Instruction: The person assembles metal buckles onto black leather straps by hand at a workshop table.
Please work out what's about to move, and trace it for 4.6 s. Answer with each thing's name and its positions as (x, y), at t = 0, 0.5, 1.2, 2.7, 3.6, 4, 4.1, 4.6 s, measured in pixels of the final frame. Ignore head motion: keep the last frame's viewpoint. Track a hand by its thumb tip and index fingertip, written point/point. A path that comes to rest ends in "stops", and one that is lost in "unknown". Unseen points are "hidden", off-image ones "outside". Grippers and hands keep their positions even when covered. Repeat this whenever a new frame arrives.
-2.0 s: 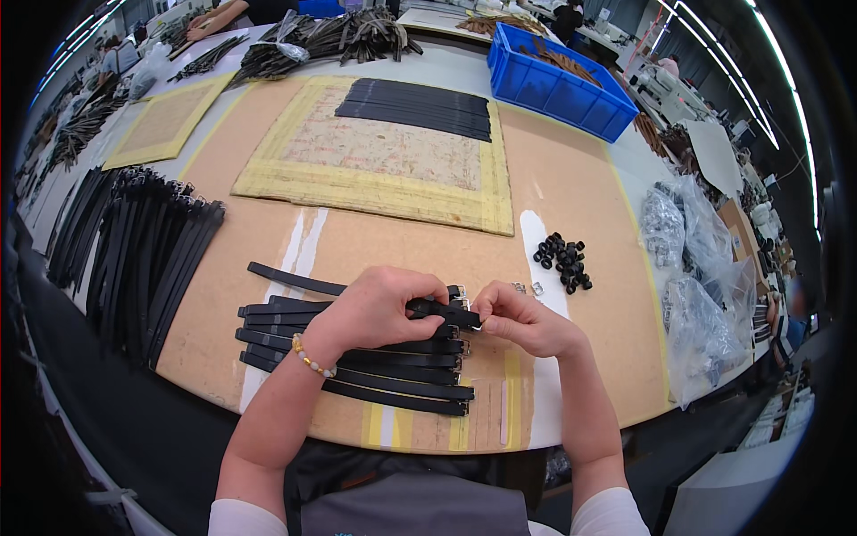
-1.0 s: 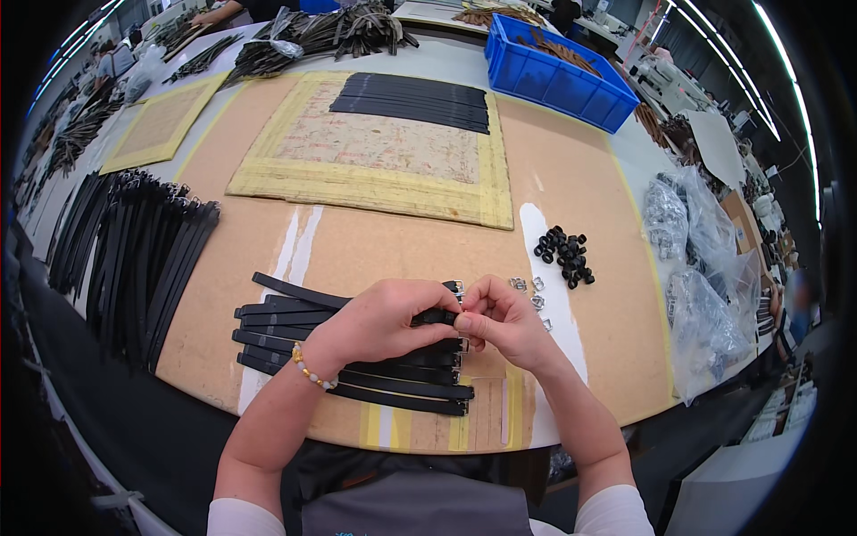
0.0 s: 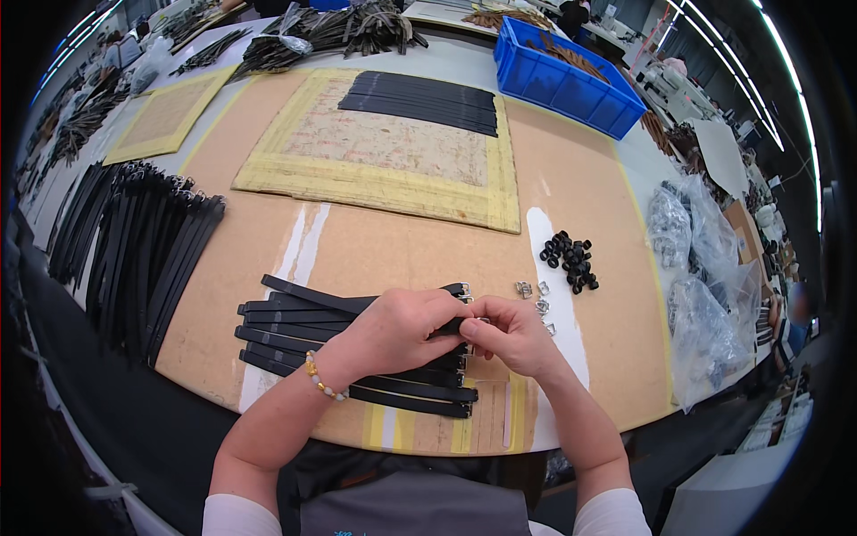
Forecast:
black leather strap with buckle: (359, 307) (355, 309) (354, 309) (387, 278) (367, 296) (332, 323) (331, 328) (339, 318)
bunch of buckled black straps: (371, 378) (371, 378) (371, 378) (371, 378) (373, 365) (343, 382) (345, 382) (351, 363)
left hand: (457, 337)/(465, 315) (450, 332)/(451, 309) (451, 332)/(451, 312) (365, 293)/(366, 276) (351, 341)/(343, 295) (335, 371)/(313, 320) (337, 377)/(311, 329) (335, 369)/(310, 320)
right hand: (460, 327)/(453, 322) (468, 317)/(465, 325) (466, 321)/(463, 326) (499, 297)/(501, 288) (457, 304)/(471, 269) (423, 341)/(428, 289) (416, 346)/(423, 291) (440, 383)/(446, 352)

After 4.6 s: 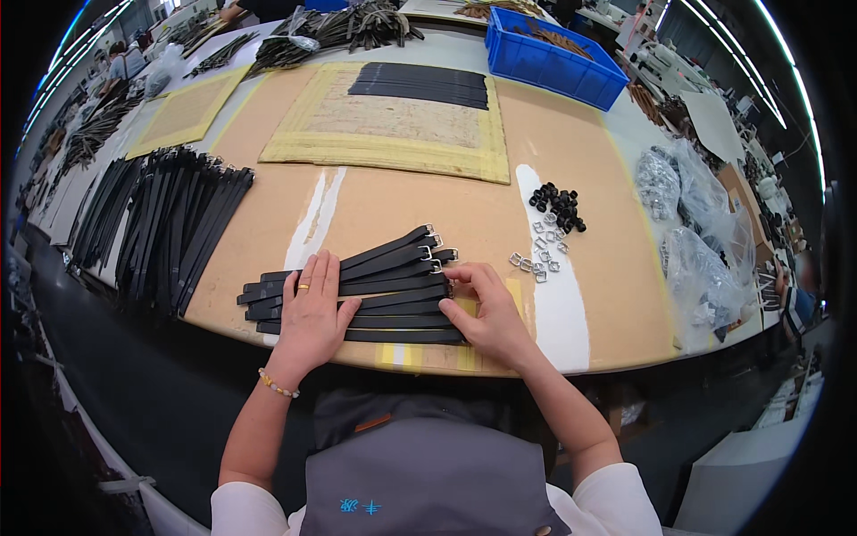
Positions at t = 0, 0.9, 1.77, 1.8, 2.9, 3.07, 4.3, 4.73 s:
small gray-beige rubber eraser: hidden (681, 344) (611, 321) (596, 312) (436, 263) (435, 268) (436, 271) (444, 261)
left hand: (354, 301)/(333, 259) (352, 276)/(336, 233) (388, 270)/(383, 214) (398, 269)/(396, 212) (415, 268)/(417, 216) stops
right hand: (446, 303)/(450, 277) (681, 348)/(676, 344) (607, 326)/(611, 318) (588, 319)/(591, 310) (432, 267)/(444, 267) (435, 271)/(449, 272) stops

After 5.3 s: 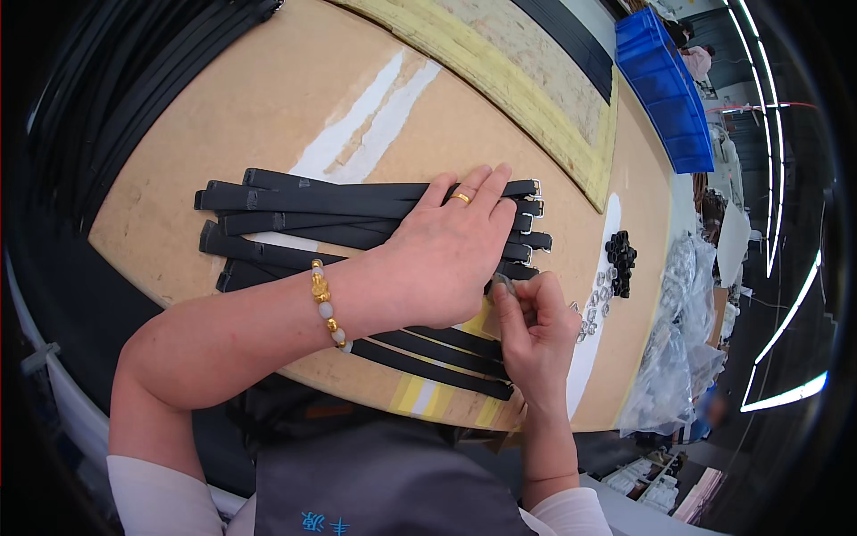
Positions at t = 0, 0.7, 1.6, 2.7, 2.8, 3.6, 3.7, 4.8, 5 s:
small gray-beige rubber eraser: (503, 281) (504, 277) (495, 297) (508, 280) (513, 276) (522, 258) (509, 254) (509, 273) (511, 250)
right hand: (506, 288)/(519, 304) (509, 282)/(520, 298) (497, 299)/(513, 315) (501, 279)/(515, 287) (499, 279)/(513, 288) (514, 260)/(527, 262) (504, 261)/(520, 257) (506, 272)/(520, 269) (509, 260)/(522, 259)

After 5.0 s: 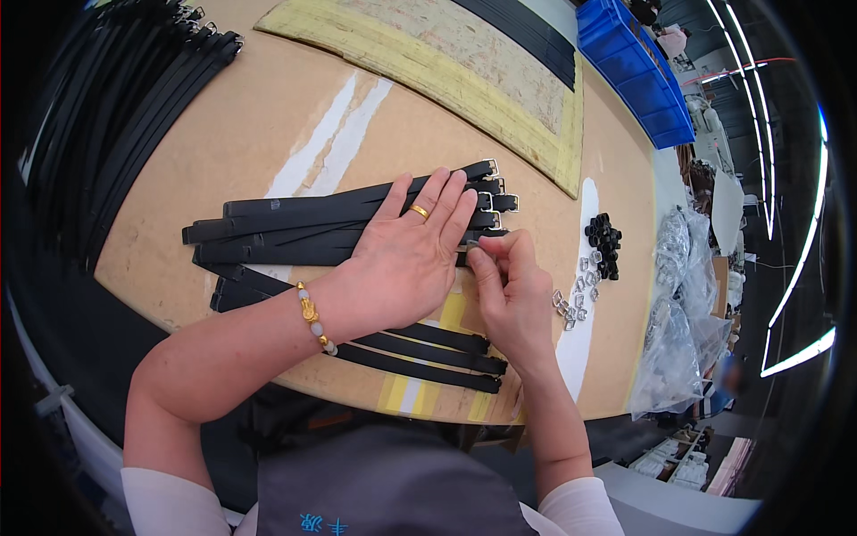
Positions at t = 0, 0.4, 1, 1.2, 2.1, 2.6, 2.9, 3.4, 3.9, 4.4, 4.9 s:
bunch of buckled black straps: (348, 252) (348, 252) (348, 252) (348, 252) (348, 252) (348, 252) (348, 252) (348, 252) (348, 252) (351, 261) (358, 269)
small gray-beige rubber eraser: (473, 245) (477, 245) (471, 275) (480, 246) (607, 329) (605, 353) stops
right hand: (480, 256)/(493, 254) (480, 254)/(491, 253) (482, 273)/(492, 267) (486, 256)/(495, 254) (613, 325)/(612, 320) (528, 306)/(545, 291) (478, 274)/(482, 257) (474, 268)/(469, 252) (498, 278)/(509, 264) (510, 345)/(523, 330) (456, 359)/(483, 318)

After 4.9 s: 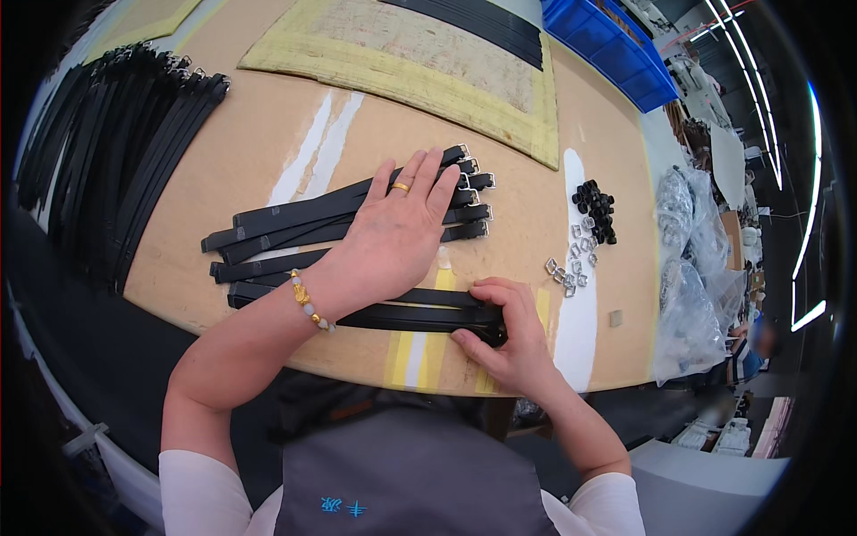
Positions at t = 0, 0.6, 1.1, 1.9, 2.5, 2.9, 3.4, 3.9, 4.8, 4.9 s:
black leather strap with buckle: (345, 194) (401, 175) hidden hidden hidden hidden hidden hidden hidden hidden
bunch of buckled black straps: (355, 255) (377, 236) (363, 234) (410, 335) (154, 176) (159, 186) (156, 197) (155, 181) (144, 168) (143, 164)
left hand: (432, 224)/(446, 166) (377, 178)/(397, 131) (329, 333)/(316, 269) (410, 408)/(428, 401) (152, 221)/(166, 224) (161, 233)/(172, 238) (153, 261)/(160, 266) (150, 237)/(160, 245) (157, 230)/(128, 182) (154, 223)/(125, 176)
right hand: (461, 334)/(479, 291) (381, 241)/(408, 181) (348, 259)/(338, 197) (408, 346)/(380, 302) (314, 261)/(289, 230) (153, 189)/(140, 145) (138, 236)/(122, 206) (144, 198)/(145, 150) (131, 194)/(132, 142) (130, 188)/(130, 137)

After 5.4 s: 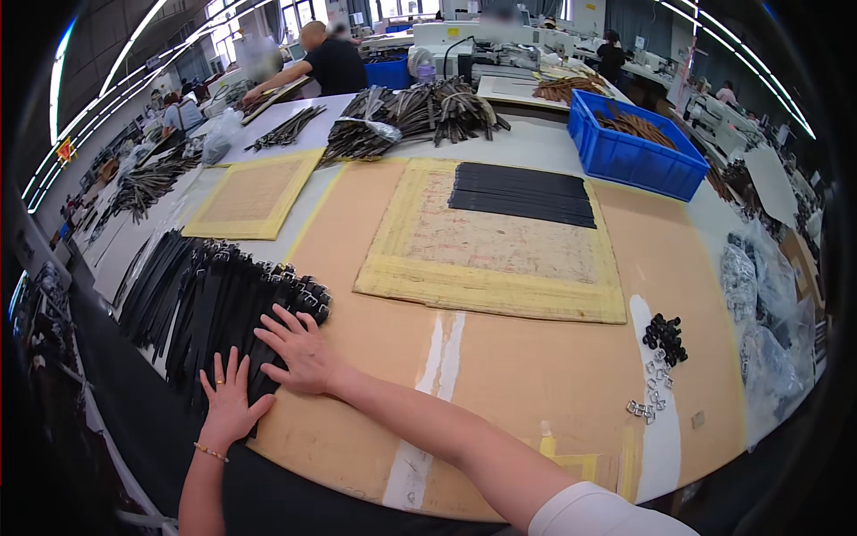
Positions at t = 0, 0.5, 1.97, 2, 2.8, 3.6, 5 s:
batch of plain black straps: (522, 194) (522, 194) (512, 198) (512, 199) (504, 242) (480, 407) (481, 403)
left hand: (271, 402)/(241, 361) (276, 406)/(253, 364) (468, 258)/(467, 232) (466, 257)/(463, 232) (504, 220)/(477, 194) (475, 402)/(446, 353) (469, 460)/(493, 446)
right hand: (266, 370)/(259, 331) (519, 257)/(526, 230) (544, 195)/(564, 176) (544, 196)/(564, 176) (537, 239)/(549, 208) (527, 411)/(546, 356) (615, 351)/(616, 340)

